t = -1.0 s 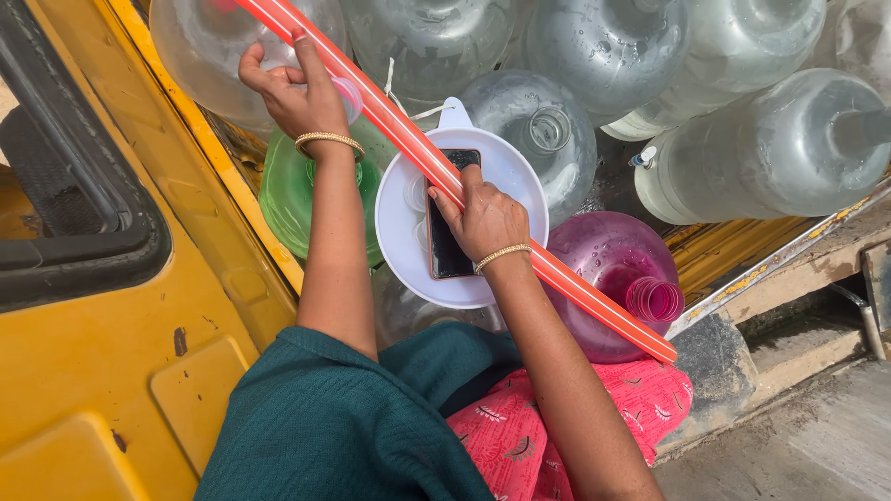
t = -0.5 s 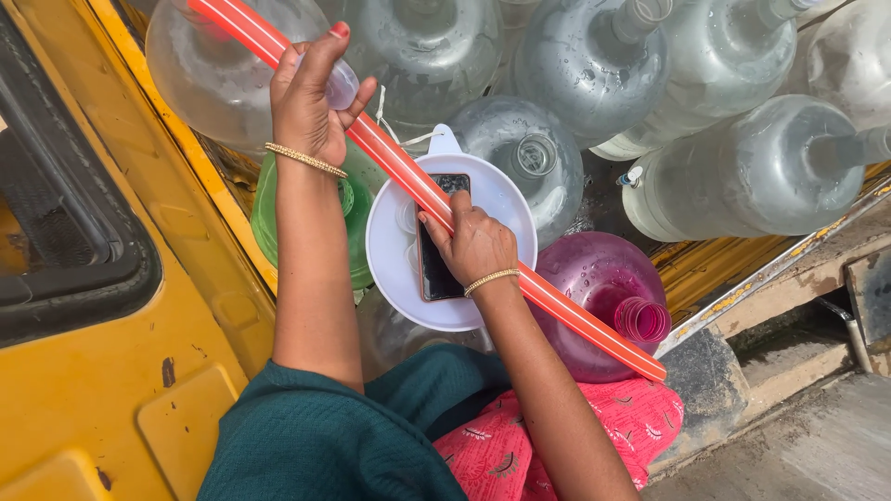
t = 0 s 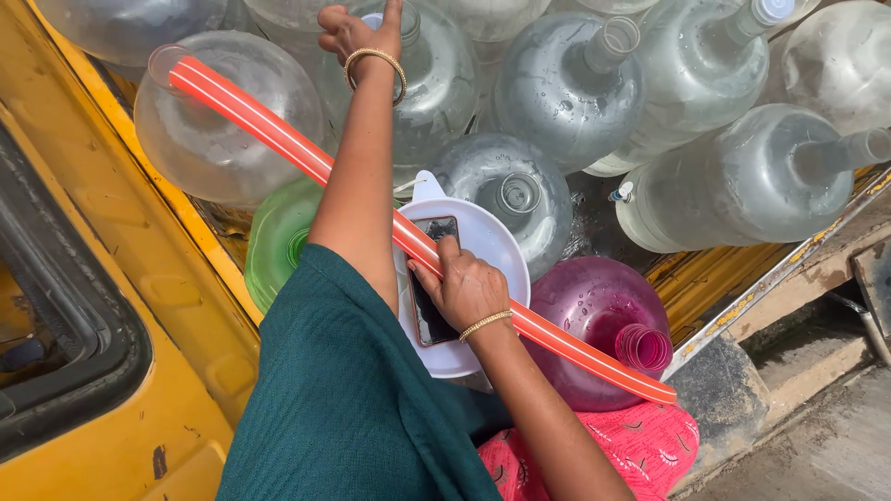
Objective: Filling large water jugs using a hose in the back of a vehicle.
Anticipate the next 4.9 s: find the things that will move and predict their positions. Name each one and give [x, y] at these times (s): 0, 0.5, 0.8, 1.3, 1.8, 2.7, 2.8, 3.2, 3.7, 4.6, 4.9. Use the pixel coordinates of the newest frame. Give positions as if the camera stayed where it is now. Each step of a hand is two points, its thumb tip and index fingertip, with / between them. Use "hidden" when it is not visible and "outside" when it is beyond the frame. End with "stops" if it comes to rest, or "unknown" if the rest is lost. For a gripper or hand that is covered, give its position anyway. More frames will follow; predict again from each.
pale blue jug cap: [372, 22] [410, 2] hidden hidden hidden [380, 6] stops
orange hose with white stripes: [412, 242] [407, 235] [404, 230] [403, 229] [399, 233] [396, 241] [398, 249] [406, 270] [394, 255] [399, 250] [401, 247]
left hand: [396, 2]/[341, 14] [443, 1]/outside [418, 30]/outside [415, 1]/outside outside [373, 6]/outside [391, 99]/[311, 38] [388, 208]/[288, 167] [372, 209]/[313, 152] [369, 190]/[322, 140] [369, 194]/[324, 140]
right hand: [412, 262]/[448, 258] [410, 261]/[448, 260] [408, 257]/[445, 258] [406, 255]/[445, 256] [406, 257]/[444, 253] [391, 265]/[429, 261] [393, 267]/[431, 263] [399, 286]/[433, 277] [388, 284]/[431, 268] [389, 274]/[433, 268] [393, 273]/[434, 266]

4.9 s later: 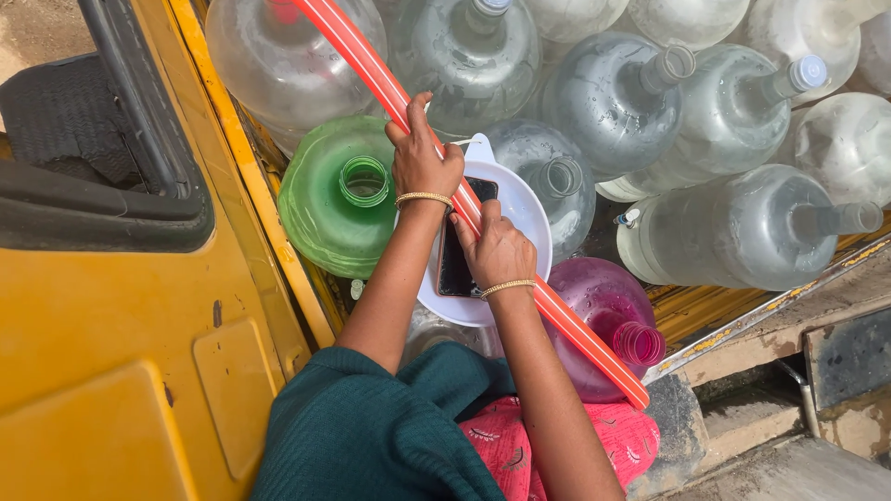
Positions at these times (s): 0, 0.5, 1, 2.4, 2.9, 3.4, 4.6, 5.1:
left hand: [445, 149]/[422, 92] [441, 147]/[417, 89] [441, 140]/[414, 80] [434, 140]/[416, 80] [431, 140]/[414, 82] [430, 136]/[373, 69] [441, 138]/[371, 100] [446, 138]/[375, 98]

